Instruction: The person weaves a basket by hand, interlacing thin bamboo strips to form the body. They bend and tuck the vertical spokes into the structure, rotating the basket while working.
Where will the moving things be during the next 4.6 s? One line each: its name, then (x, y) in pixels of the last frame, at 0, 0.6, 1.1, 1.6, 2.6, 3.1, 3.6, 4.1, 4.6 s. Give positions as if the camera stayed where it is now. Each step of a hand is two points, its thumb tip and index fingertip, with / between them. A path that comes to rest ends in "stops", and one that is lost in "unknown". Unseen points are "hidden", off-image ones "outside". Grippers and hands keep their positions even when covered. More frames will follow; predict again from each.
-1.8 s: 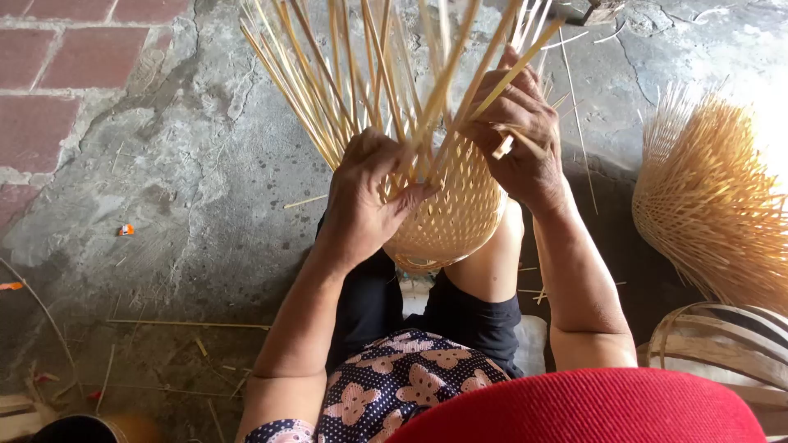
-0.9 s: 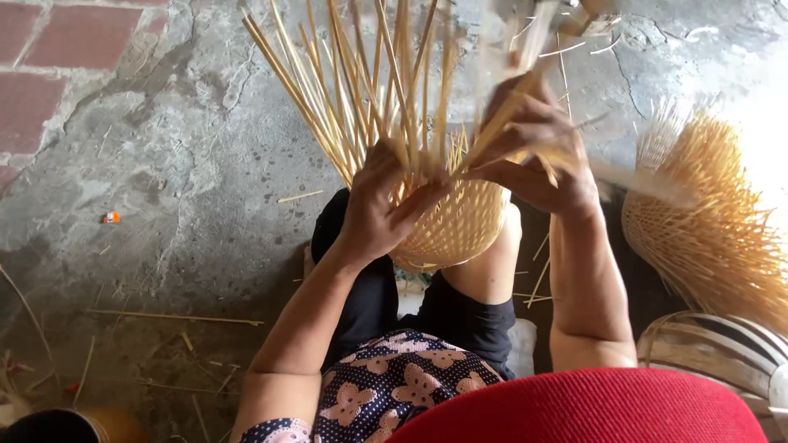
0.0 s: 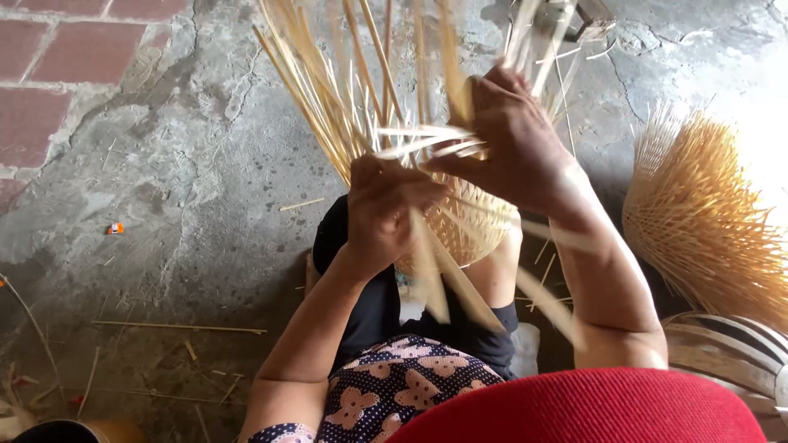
partly woven bamboo basket: (449, 199) (442, 202) (461, 183) (458, 193) (447, 193) (439, 181) stops
left hand: (431, 191)/(439, 193) (435, 189)/(422, 178) (478, 172)/(478, 172) (451, 189)/(458, 181) (444, 187)/(436, 171) (439, 259)/(419, 198) (446, 238)/(442, 218) (442, 205)/(426, 206) (443, 207)/(425, 218)
right hand: (432, 168)/(451, 143) (454, 171)/(458, 157) (516, 107)/(525, 119) (465, 143)/(481, 127) (472, 145)/(483, 132) (491, 122)/(496, 117) (477, 130)/(488, 127) stops

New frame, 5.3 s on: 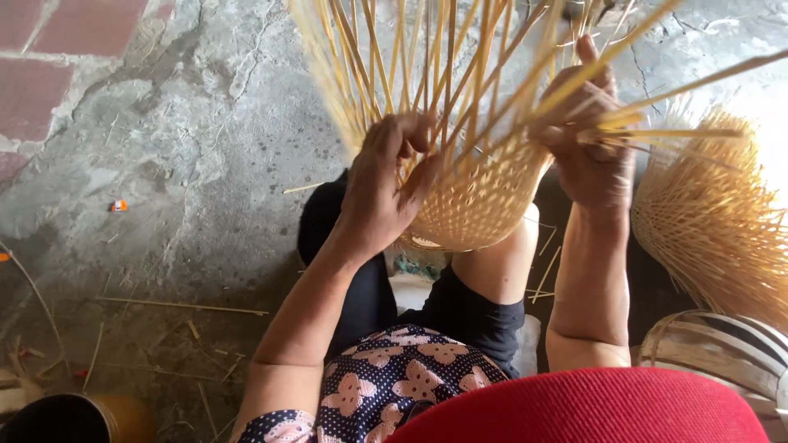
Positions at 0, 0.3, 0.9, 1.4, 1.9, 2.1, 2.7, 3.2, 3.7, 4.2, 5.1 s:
partly woven bamboo basket: (456, 172) (459, 170) (445, 174) (446, 176) (452, 177) (450, 176) (453, 176) (459, 178) (469, 179) (469, 198) (456, 193)
left hand: (445, 152)/(438, 127) (441, 161)/(429, 106) (421, 153)/(398, 133) (433, 161)/(412, 108) (442, 190)/(420, 115) (445, 180)/(433, 133) (447, 182)/(439, 165) (435, 197)/(430, 185) (453, 189)/(444, 195) (458, 198)/(446, 193) (463, 177)/(461, 147)
right hand: (554, 123)/(565, 123) (546, 117)/(546, 108) (491, 99)/(490, 94) (482, 110)/(485, 108) (495, 107)/(504, 107) (497, 110)/(496, 112) (487, 110)/(496, 99) (497, 107)/(508, 113) (468, 128)/(488, 120) (468, 163)/(453, 149) (531, 137)/(512, 80)

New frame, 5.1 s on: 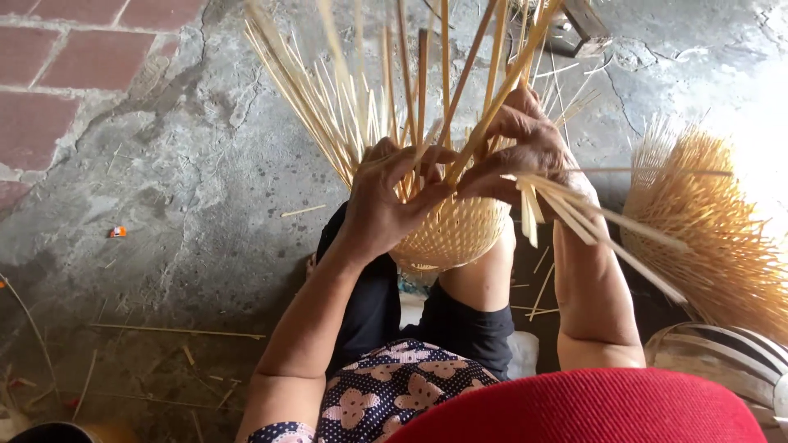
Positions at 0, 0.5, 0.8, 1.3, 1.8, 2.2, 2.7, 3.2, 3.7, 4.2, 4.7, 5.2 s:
partly woven bamboo basket: (443, 207) (446, 200) (445, 201) (448, 199) (452, 207) (449, 207) (443, 193) (442, 204) (436, 201) (452, 176) (459, 204) (459, 204)
left hand: (449, 192)/(446, 164) (435, 195)/(426, 186) (442, 196)/(435, 185) (442, 200)/(437, 190) (445, 207)/(451, 196) (442, 203)/(447, 199) (431, 183)/(425, 176) (430, 185)/(431, 193) (438, 186)/(421, 179) (481, 176)/(478, 179) (461, 200)/(465, 184) (467, 199)/(461, 194)
right hand: (510, 152)/(490, 101) (444, 136)/(446, 113) (463, 138)/(458, 136) (454, 144)/(457, 108) (480, 149)/(471, 139) (448, 160)/(456, 146) (451, 158)/(459, 140) (425, 145)/(447, 140) (450, 172)/(450, 163) (543, 101)/(543, 81) (481, 143)/(489, 132) (468, 166)/(485, 141)

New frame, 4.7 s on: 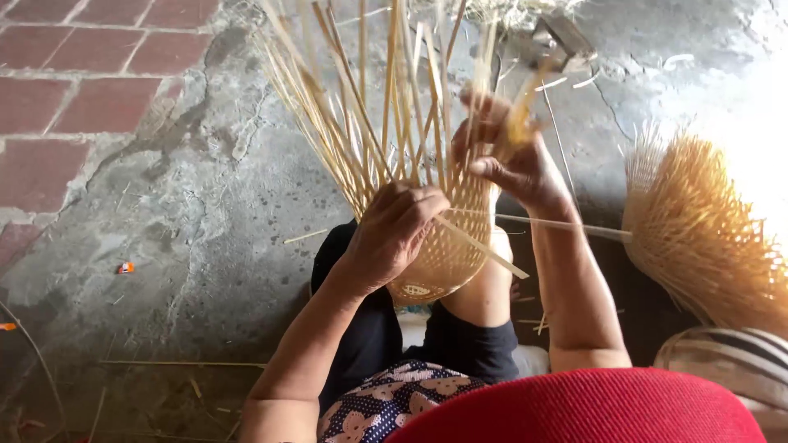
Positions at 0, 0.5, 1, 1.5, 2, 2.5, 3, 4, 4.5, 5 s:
partly woven bamboo basket: (441, 221) (440, 222) (431, 221) (422, 215) (418, 216) (417, 217) (424, 219) (428, 229) stops
left hand: (442, 218)/(443, 204) (447, 217)/(440, 213) (431, 212)/(425, 206) (393, 192)/(360, 153) (401, 198)/(385, 182) (406, 208)/(395, 173) (413, 219)/(396, 184) (423, 226)/(431, 227) (426, 226)/(420, 215) (420, 221)/(423, 225)
right hand: (458, 163)/(464, 152) (447, 186)/(460, 161) (444, 170)/(448, 151) (456, 163)/(465, 152) (453, 161)/(462, 151) (449, 165)/(460, 159) (449, 164)/(459, 152) (435, 196)/(439, 177) (445, 181)/(456, 159) (428, 193)/(447, 167)

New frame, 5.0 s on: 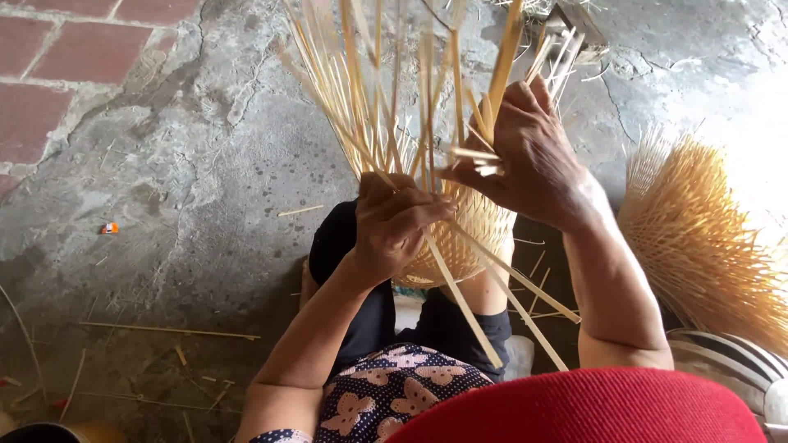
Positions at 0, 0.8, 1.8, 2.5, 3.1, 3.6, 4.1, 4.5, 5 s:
left hand: (441, 208)/(445, 213) (485, 205)/(473, 197) (467, 209)/(469, 207) (470, 198)/(452, 192) (430, 183)/(412, 150) (439, 198)/(437, 170) (453, 194)/(453, 180) (454, 206)/(458, 208) (465, 214)/(467, 212)
right hand: (451, 180)/(472, 156) (540, 136)/(535, 140) (468, 164)/(481, 150) (474, 167)/(487, 145) (489, 144)/(495, 147) (489, 147)/(498, 150) (487, 158)/(494, 158) (482, 165)/(485, 115) (453, 177)/(459, 153)

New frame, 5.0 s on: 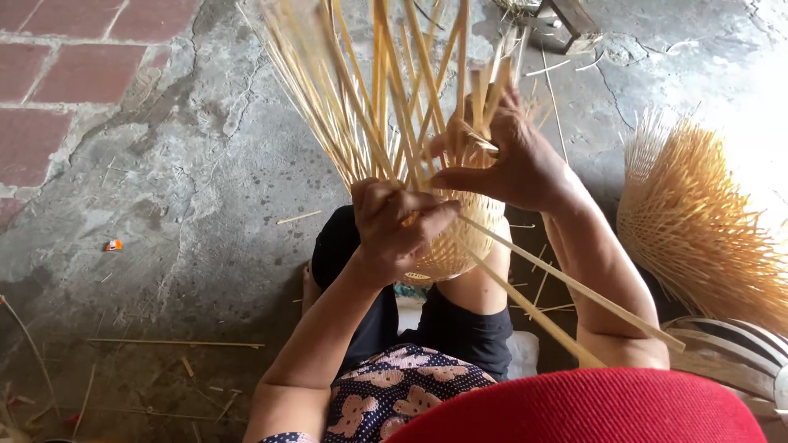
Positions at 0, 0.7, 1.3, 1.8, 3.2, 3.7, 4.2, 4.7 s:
partly woven bamboo basket: (446, 212) (439, 215) (437, 213) (428, 206) (432, 205) (434, 205) (435, 205) (440, 207)
left hand: (452, 215)/(454, 213) (432, 207)/(429, 205) (440, 208)/(439, 210) (405, 191)/(398, 190) (407, 196)/(392, 192) (414, 198)/(411, 180) (417, 211)/(407, 202) (435, 211)/(429, 164)
right hand: (439, 180)/(443, 156) (439, 176)/(453, 153) (433, 179)/(441, 163) (443, 166)/(458, 150) (497, 157)/(490, 154) (502, 158)/(497, 140) (497, 157)/(495, 141) (474, 156)/(476, 153)

